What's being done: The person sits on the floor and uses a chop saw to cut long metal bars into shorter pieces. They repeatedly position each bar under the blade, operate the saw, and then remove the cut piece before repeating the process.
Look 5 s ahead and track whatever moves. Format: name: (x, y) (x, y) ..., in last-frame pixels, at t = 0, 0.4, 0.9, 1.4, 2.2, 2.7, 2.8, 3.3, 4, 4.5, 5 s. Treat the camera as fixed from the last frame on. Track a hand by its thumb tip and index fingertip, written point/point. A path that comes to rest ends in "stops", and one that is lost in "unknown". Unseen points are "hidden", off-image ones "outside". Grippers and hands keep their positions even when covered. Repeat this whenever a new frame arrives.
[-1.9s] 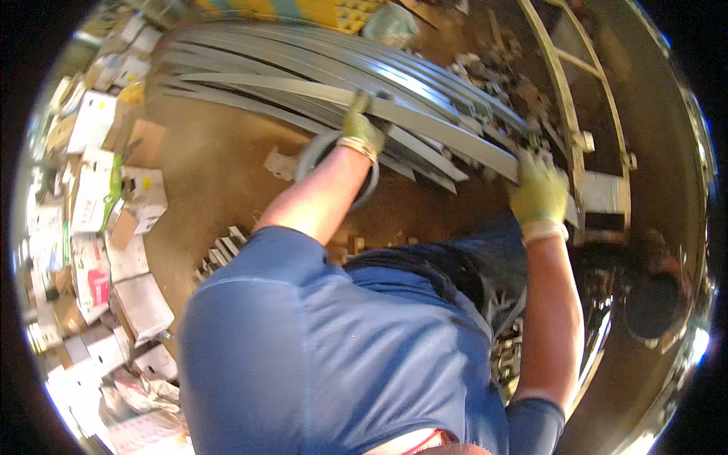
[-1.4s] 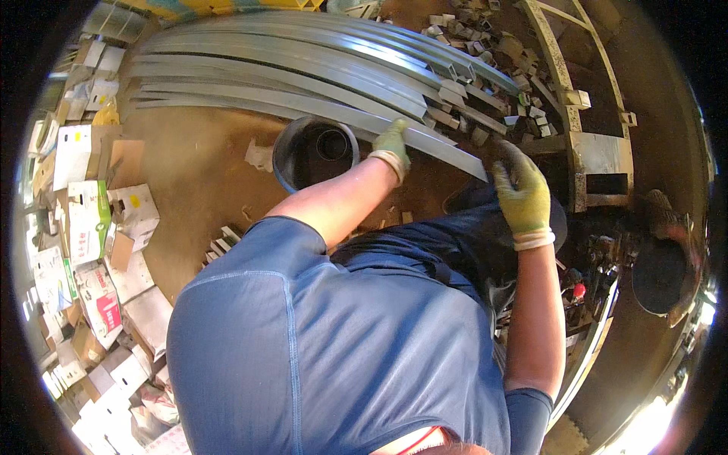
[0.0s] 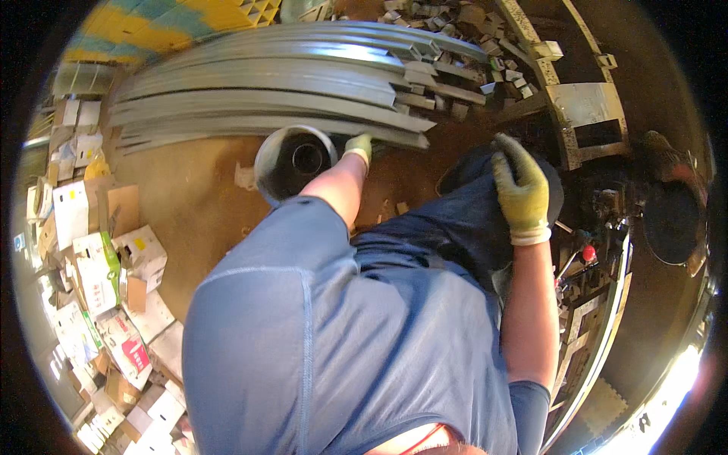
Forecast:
long galvanized metal tube: (290, 123) (323, 105) hidden hidden hidden hidden hidden hidden hidden hidden hidden
galvanized metal tube with angled end: (606, 330) (606, 330) (606, 330) (606, 330) (636, 366) (625, 416) (617, 424) outside (465, 429) (470, 413) (477, 417)
left hand: (373, 134)/(366, 141) (412, 157)/(400, 146) (471, 89)/(476, 84) (598, 170)/(605, 168) (598, 172)/(599, 172) (598, 174)/(600, 175) (595, 173)/(598, 175) (589, 176)/(592, 176) (588, 170)/(591, 168) (587, 172)/(589, 170) (579, 171)/(582, 168)
right hand: (497, 157)/(500, 138) (494, 157)/(498, 139) (592, 242)/(599, 223) (596, 315)/(595, 311) (610, 320)/(608, 315) (595, 377)/(593, 373) (587, 389)/(586, 382) (510, 440)/(509, 432) (401, 372)/(397, 383) (417, 360)/(412, 362) (452, 365)/(442, 372)

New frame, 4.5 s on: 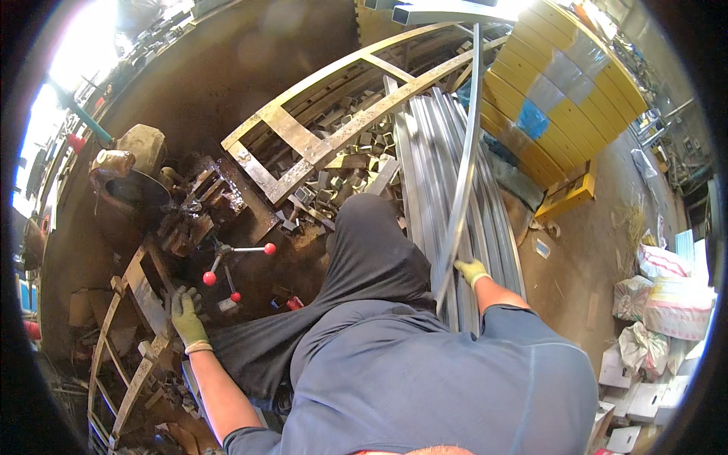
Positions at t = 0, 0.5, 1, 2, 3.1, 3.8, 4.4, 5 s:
galvanized metal tube with angled end: (465, 176) (464, 170) (464, 174) (491, 224) (459, 223) hidden hidden hidden
right hand: (455, 263)/(463, 260) (439, 225)/(455, 223) (442, 247)/(451, 244) (490, 341)/(496, 336) (463, 292)/(467, 286) (461, 277)/(464, 276) (465, 274)/(469, 274) (477, 264)/(480, 262)

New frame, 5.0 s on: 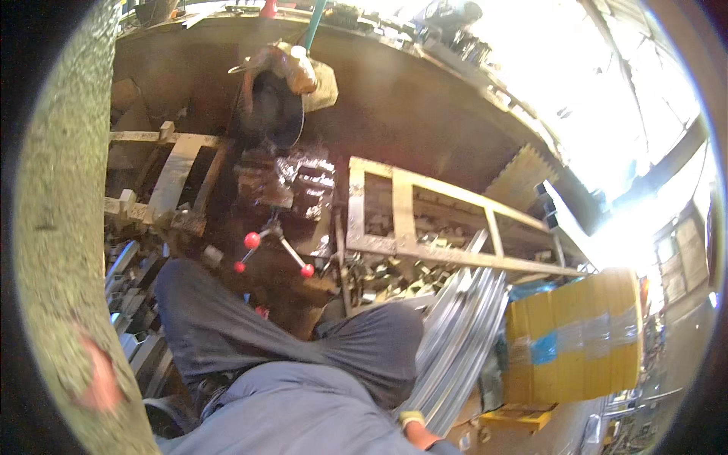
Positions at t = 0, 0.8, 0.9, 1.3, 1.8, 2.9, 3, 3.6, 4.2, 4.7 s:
long shiny square metal tube: hidden hidden hidden hidden hidden (559, 239) (559, 239) (559, 239) (550, 243) (513, 235)
right hand: (401, 414)/(403, 414) (388, 394)/(390, 399) (381, 408)/(382, 412) (385, 411)/(388, 414) (386, 409)/(395, 410) (497, 236)/(487, 237) (503, 231)/(493, 233) (544, 210)/(535, 213) (523, 227)/(520, 220) (426, 214)/(423, 210)

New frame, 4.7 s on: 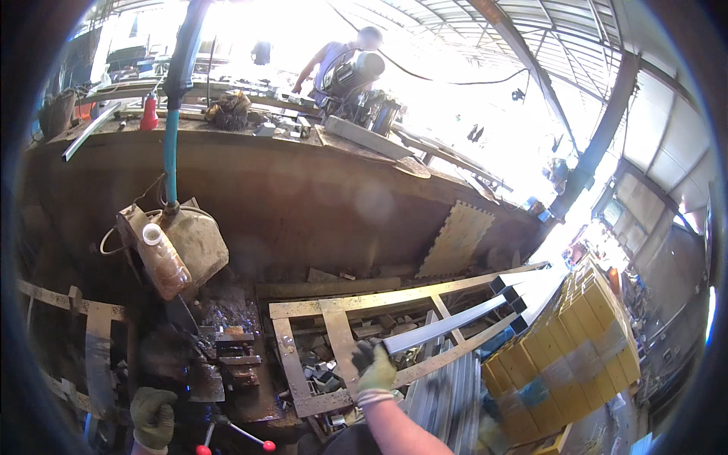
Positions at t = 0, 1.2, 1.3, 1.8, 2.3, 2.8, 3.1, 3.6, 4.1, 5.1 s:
long shiny square metal tube: (478, 312) (396, 328) (392, 327) (386, 325) (395, 324) (374, 329) (377, 328) (372, 331) (369, 331) (391, 328)
left hand: (169, 406)/(169, 402) (192, 382)/(189, 371) (202, 385)/(199, 374) (208, 397)/(205, 383) (226, 408)/(230, 393) (235, 402)/(230, 375) (237, 398)/(228, 366) (239, 400)/(225, 363) (241, 398)/(226, 363) (230, 439)/(239, 438)
right hand: (376, 345)/(372, 339) (337, 339)/(328, 340) (328, 334)/(317, 336) (310, 346)/(318, 317) (323, 355)/(315, 332) (293, 354)/(281, 334) (295, 355)/(280, 333) (290, 355)/(272, 336) (287, 354)/(272, 335) (270, 354)/(260, 337)

